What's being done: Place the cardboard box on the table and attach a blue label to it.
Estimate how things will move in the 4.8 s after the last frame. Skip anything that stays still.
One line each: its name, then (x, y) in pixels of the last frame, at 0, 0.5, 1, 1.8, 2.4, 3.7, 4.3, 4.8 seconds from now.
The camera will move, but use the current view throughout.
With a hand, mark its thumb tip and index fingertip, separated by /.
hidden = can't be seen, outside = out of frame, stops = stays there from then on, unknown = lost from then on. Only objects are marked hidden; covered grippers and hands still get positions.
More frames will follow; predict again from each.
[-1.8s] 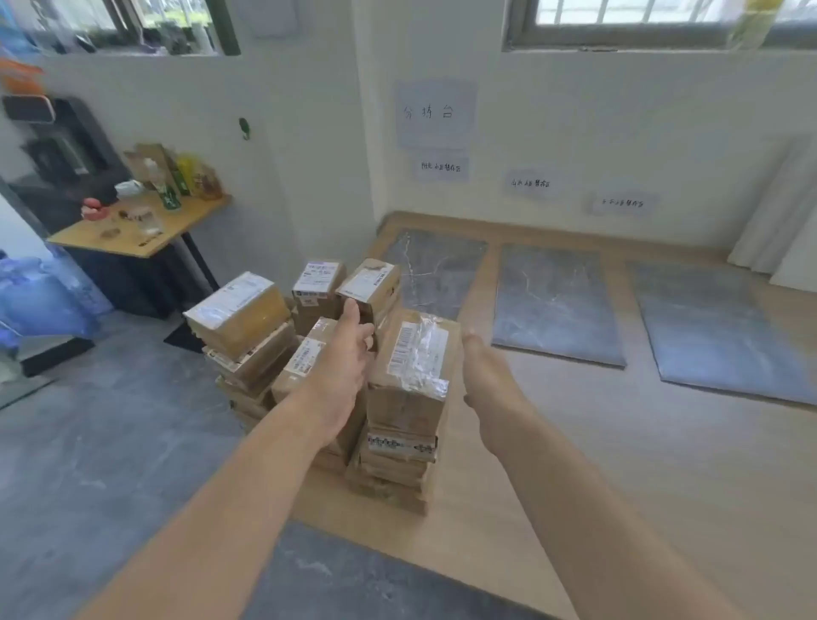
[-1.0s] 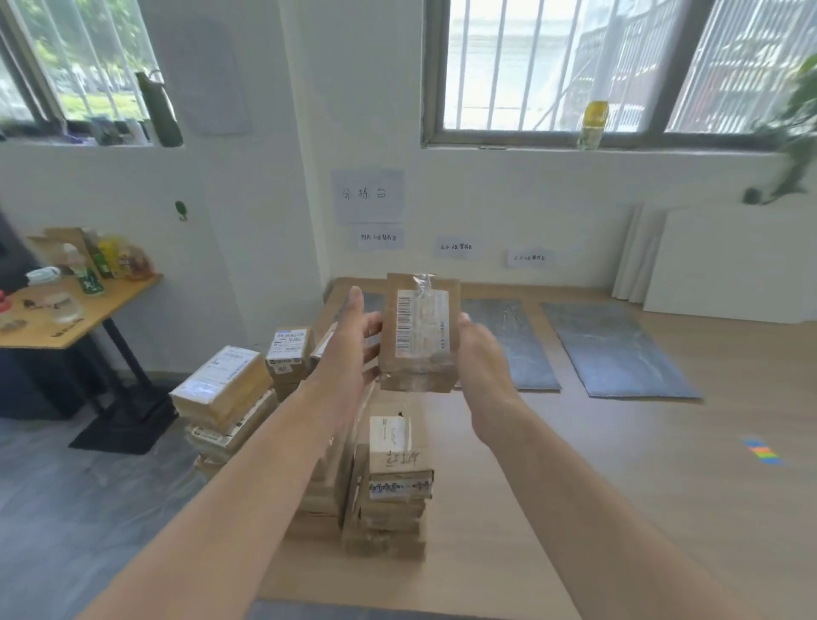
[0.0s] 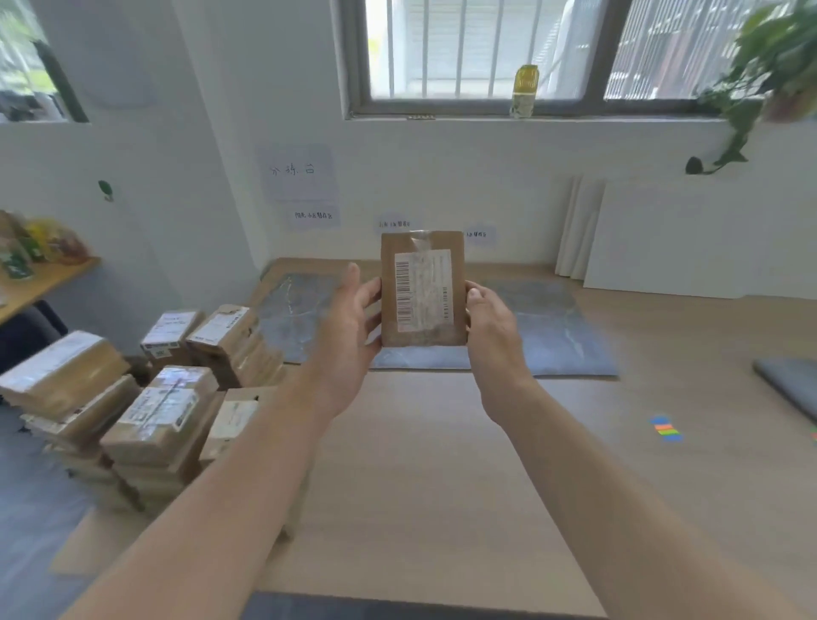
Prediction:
small taped cardboard box with barcode label: (423, 289) (493, 321) (504, 382) (494, 429) (500, 432) stops
left hand: (361, 264)/(405, 277) (442, 292)/(455, 309) (469, 358)/(495, 376) (465, 413)/(481, 426) (508, 364)/(515, 372) (628, 391)/(635, 402) (636, 390)/(645, 402) (658, 396)/(655, 414)
right hand: (477, 295)/(454, 288) (537, 326)/(512, 320) (538, 381)/(525, 378) (525, 426)/(516, 423) (580, 397)/(574, 394) (647, 419)/(654, 414) (660, 422)/(657, 416) (686, 419)/(682, 408)

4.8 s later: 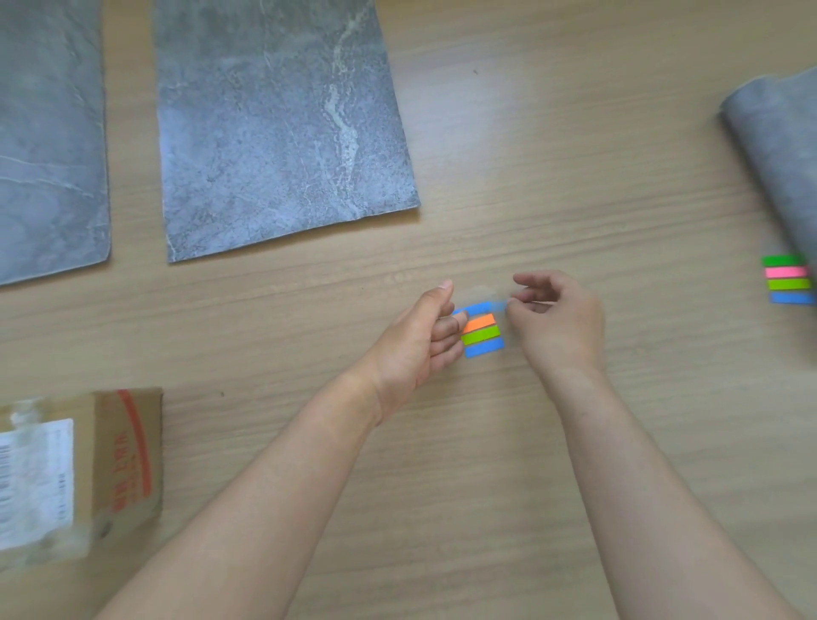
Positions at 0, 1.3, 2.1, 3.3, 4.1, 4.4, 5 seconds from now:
small taped cardboard box with barcode label: (74, 476) (74, 476) (74, 476) outside outside outside outside
blue sticky label: (488, 307) (1, 608) hidden (307, 136) stops
left hand: (449, 285)/(457, 305) outside (74, 561)/(77, 565) outside unknown
right hand: (517, 304)/(516, 279) (80, 569)/(27, 557) (65, 556)/(62, 546) outside outside outside outside

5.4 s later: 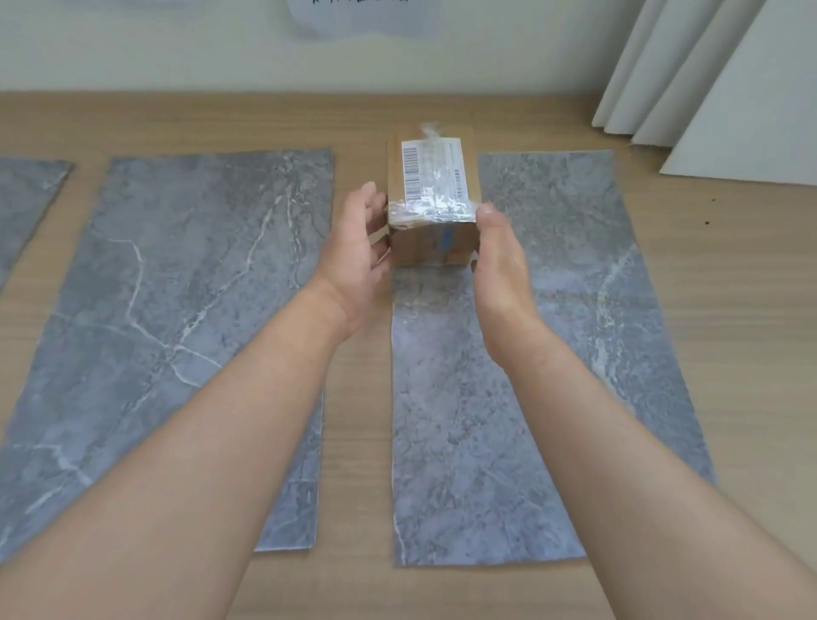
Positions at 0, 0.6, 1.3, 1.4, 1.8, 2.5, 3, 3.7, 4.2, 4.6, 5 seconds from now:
small taped cardboard box with barcode label: (433, 197) (432, 216) stops
left hand: (374, 189)/(397, 198) (356, 234)/(361, 215) unknown
right hand: (486, 210)/(483, 200) (608, 231)/(574, 198) unknown

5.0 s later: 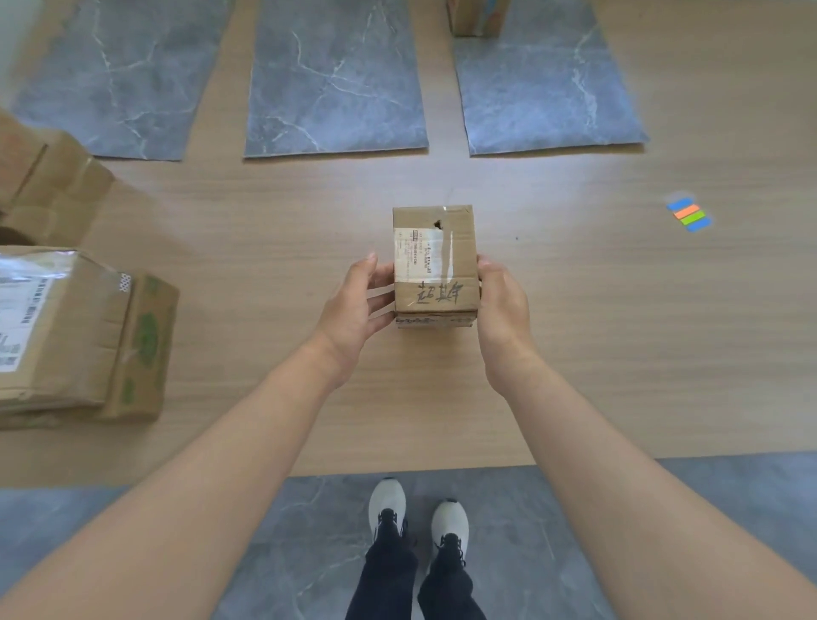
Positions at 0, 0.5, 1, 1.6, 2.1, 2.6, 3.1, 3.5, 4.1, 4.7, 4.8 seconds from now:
cardboard box with handwriting and patterned tape: (435, 265) (428, 270) (421, 256) stops
blue sticky label: hidden hidden hidden hidden hidden hidden (689, 195) (702, 189) (750, 170) (777, 108) (757, 107)
left hand: (371, 256)/(402, 270) (368, 265)/(395, 273) (441, 118)/(443, 134) (692, 92)/(663, 120) (751, 108)/(723, 133) (685, 151)/(677, 171) (674, 150)/(672, 171) (690, 151)/(682, 187) (707, 149)/(678, 195) (716, 134)/(714, 155) (718, 128)/(721, 140)
right hand: (483, 269)/(458, 267) (470, 269)/(458, 260) (566, 170)/(552, 165) (784, 146)/(741, 149) (760, 177)/(756, 161) (667, 202)/(678, 203) (682, 197)/(682, 200) (695, 196)/(695, 201) (747, 183)/(749, 181) (763, 128)/(761, 130) (739, 124)/(736, 126)

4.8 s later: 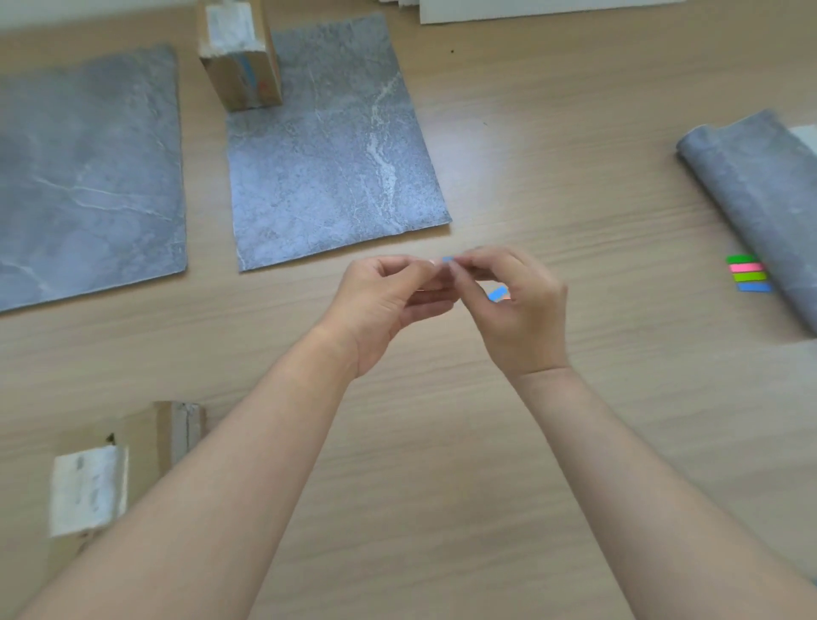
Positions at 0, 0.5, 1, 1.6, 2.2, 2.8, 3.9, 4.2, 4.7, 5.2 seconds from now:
cardboard box with handwriting and patterned tape: (117, 473) (117, 473) (117, 473) (117, 473) (117, 473) (83, 471) (228, 119) (247, 131) (250, 140) (250, 140)
blue sticky label: (447, 262) (253, 311) (217, 452) (252, 434) (258, 433) (238, 179) stops
left hand: (438, 268)/(449, 279) (84, 452)/(92, 468) outside (96, 592)/(84, 613) (80, 584)/(90, 585) outside (133, 104)/(179, 110) (171, 120)/(207, 126) (145, 110)/(175, 121) outside
right hand: (461, 261)/(460, 263) (110, 461)/(111, 443) (129, 576)/(64, 561) (92, 587)/(85, 544) (127, 550)/(106, 535) (50, 542)/(67, 499) (240, 92)/(223, 108) (268, 115)/(255, 128) (262, 95)/(278, 100) outside

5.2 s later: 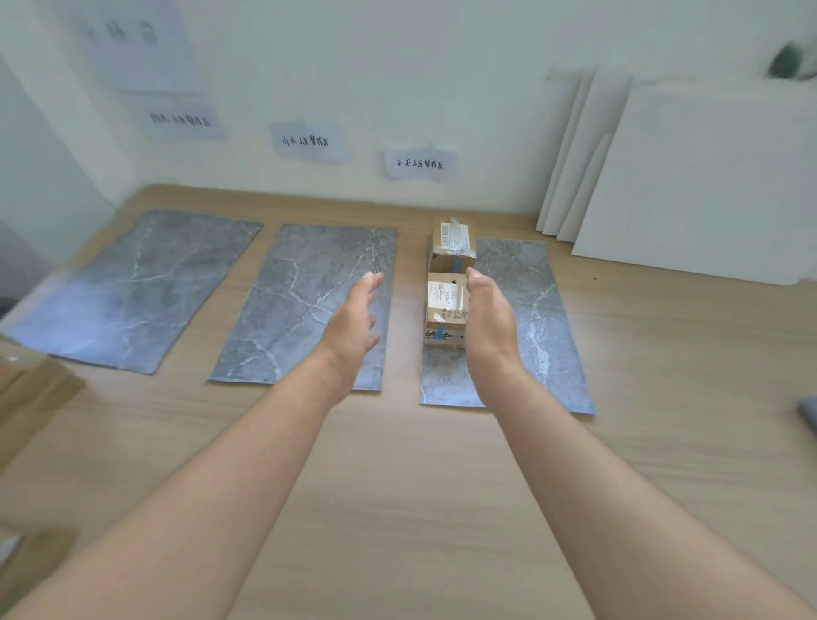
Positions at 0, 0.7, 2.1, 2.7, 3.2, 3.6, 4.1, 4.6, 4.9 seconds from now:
cardboard box with label marked 100291: outside outside outside (126, 510) (346, 557) (364, 580) (371, 574) stops
left hand: (368, 275)/(380, 272) outside outside outside outside/(248, 612) outside (311, 575)/(340, 566) (563, 511)/(569, 514) (625, 487)/(625, 498)
right hand: (469, 271)/(458, 268) outside outside outside outside outside outside (680, 584)/(644, 586) (679, 546)/(674, 527)

